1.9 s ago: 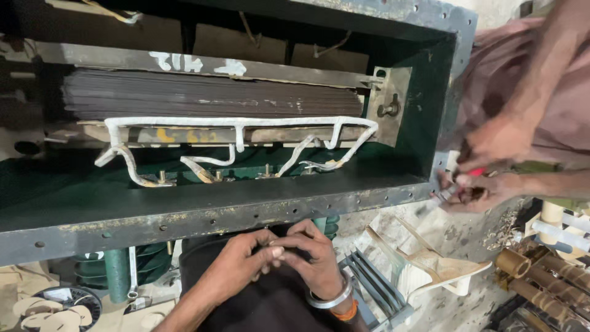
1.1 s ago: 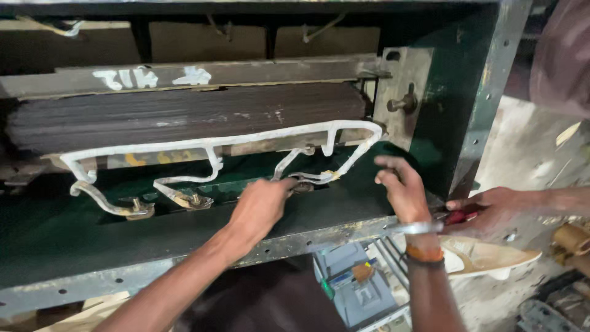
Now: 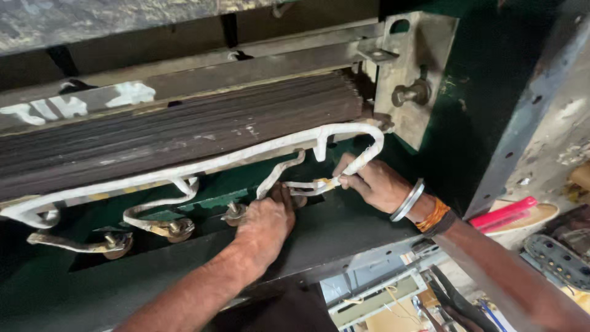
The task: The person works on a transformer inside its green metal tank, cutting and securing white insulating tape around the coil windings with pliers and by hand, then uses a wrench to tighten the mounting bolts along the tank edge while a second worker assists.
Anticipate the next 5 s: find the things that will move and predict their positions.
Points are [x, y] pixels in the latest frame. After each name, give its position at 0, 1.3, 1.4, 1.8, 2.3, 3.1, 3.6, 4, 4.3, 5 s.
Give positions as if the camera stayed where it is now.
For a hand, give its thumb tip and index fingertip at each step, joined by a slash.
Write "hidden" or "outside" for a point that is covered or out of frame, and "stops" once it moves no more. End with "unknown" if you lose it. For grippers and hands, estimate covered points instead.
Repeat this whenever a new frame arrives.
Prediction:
white taped lead wire: [360, 161] [367, 128] [370, 126] [369, 128] [378, 123] [344, 162] [344, 162] [344, 162] [344, 162] [371, 155]
left hand: [270, 219]/[282, 188] [286, 208]/[282, 216] [285, 200]/[282, 206] [253, 229]/[285, 199] [248, 188]/[259, 176] [281, 200]/[291, 196] [300, 196]/[317, 187] [303, 197]/[318, 185] [306, 198]/[315, 186] [290, 204]/[291, 208]
right hand: [342, 179]/[341, 177] [347, 214]/[319, 189] [344, 209]/[313, 187] [363, 173]/[324, 172] [363, 193]/[330, 168] [376, 201]/[386, 196] [339, 191]/[327, 192] [339, 187]/[322, 186] [349, 195]/[343, 201] [362, 171]/[365, 186]

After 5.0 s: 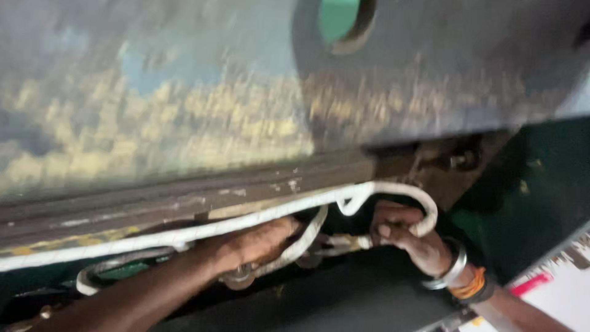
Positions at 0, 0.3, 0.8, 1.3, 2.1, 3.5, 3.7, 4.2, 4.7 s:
white taped lead wire: [419, 228] [424, 221] hidden hidden [413, 223] [403, 227] [410, 220] [404, 223] [397, 237]
left hand: [281, 243]/[279, 246] [284, 247]/[281, 248] [285, 248]/[282, 248] [289, 245]/[285, 242] [283, 239]/[279, 233] [299, 229]/[291, 227] [295, 229]/[292, 224] [302, 235]/[311, 216] [304, 230]/[320, 210]
right hand: [381, 226]/[379, 239] [388, 234]/[380, 256] [382, 240]/[376, 259] [377, 247]/[373, 262] [373, 223]/[374, 242] [332, 228]/[338, 224] [328, 236]/[332, 225] [326, 236]/[330, 228] [350, 253]/[328, 239]

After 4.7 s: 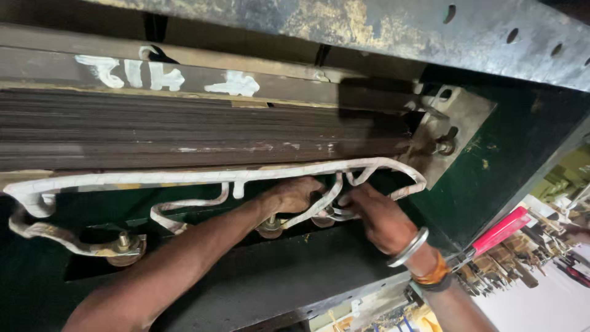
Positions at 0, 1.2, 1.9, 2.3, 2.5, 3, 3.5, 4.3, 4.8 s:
white taped lead wire: [402, 192] [399, 189] [397, 186] [390, 184] [392, 183] [385, 183] [392, 206] [376, 187] [386, 177]
left hand: [315, 206]/[328, 191] [312, 198]/[322, 195] [315, 198]/[315, 190] [318, 201]/[308, 192] [313, 198]/[311, 193] [317, 202]/[316, 199] [321, 175]/[319, 174] [319, 173]/[304, 182] [314, 178]/[317, 202]
right hand: [361, 214]/[344, 202] [330, 203]/[338, 193] [322, 201]/[328, 198] [314, 203]/[326, 195] [323, 202]/[333, 196] [337, 208]/[327, 197] [434, 199]/[446, 190] [393, 163]/[392, 161] [398, 156]/[387, 152]

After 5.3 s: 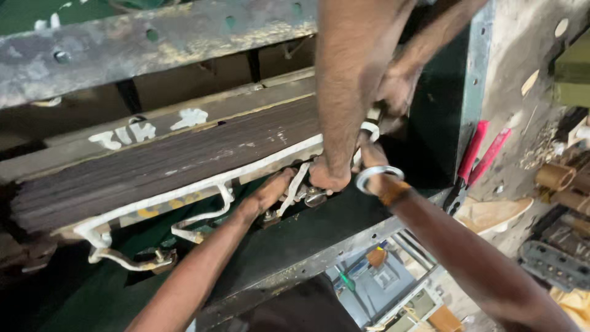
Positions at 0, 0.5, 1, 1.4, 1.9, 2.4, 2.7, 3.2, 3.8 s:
white taped lead wire: [362, 148] [359, 151] [368, 147] [367, 147] [366, 149] [363, 156] [356, 160] [358, 169] [360, 170]
left hand: [296, 166]/[308, 179] [294, 169]/[304, 187] [297, 169]/[302, 187] [298, 169]/[302, 184] [294, 167]/[305, 187] [318, 192]/[321, 183] [313, 199]/[316, 191] [316, 205]/[319, 194] [320, 204]/[322, 195]
right hand: [356, 128]/[344, 140] [323, 193]/[320, 180] [315, 183]/[322, 179] [318, 187]/[317, 181] [316, 189]/[314, 184] [388, 140]/[377, 144] [359, 131]/[351, 142] [362, 146]/[369, 164] [364, 150]/[369, 167]

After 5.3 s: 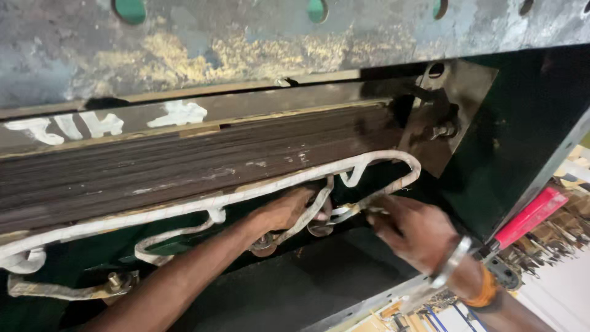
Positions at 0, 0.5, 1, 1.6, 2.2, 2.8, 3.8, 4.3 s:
white taped lead wire: [387, 190] [395, 182] [397, 178] [397, 179] [394, 179] [391, 178] [382, 192] [380, 185]
left hand: [324, 220]/[325, 207] [307, 218]/[299, 209] [319, 228]/[307, 215] [322, 223]/[298, 211] [320, 223]/[297, 208] [299, 213]/[295, 210] [268, 197]/[257, 174] outside
right hand: [374, 220]/[372, 203] [348, 217]/[322, 207] [337, 215]/[324, 209] [329, 210]/[329, 207] [333, 214]/[332, 210] [335, 214]/[340, 199] [371, 214]/[387, 211] [379, 200]/[394, 203]

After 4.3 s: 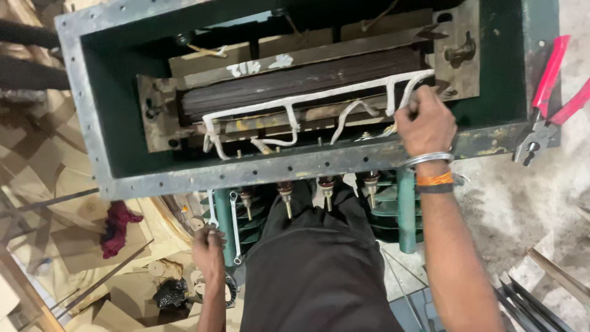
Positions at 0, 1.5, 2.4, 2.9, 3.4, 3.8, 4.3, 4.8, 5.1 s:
steel ring wrench: [235, 228] [235, 228] [235, 228] [311, 219] [313, 254] outside outside [348, 146] [368, 67]
left hand: [211, 231]/[214, 225] [260, 240]/[265, 222] [254, 244]/[256, 236] unknown
right hand: [404, 107]/[417, 106] [404, 267]/[399, 263] [303, 243]/[305, 242] [296, 230]/[302, 228] [291, 252]/[289, 255] [351, 275]/[346, 276] [396, 303]/[403, 294] [474, 284]/[460, 248] [515, 178]/[459, 136]

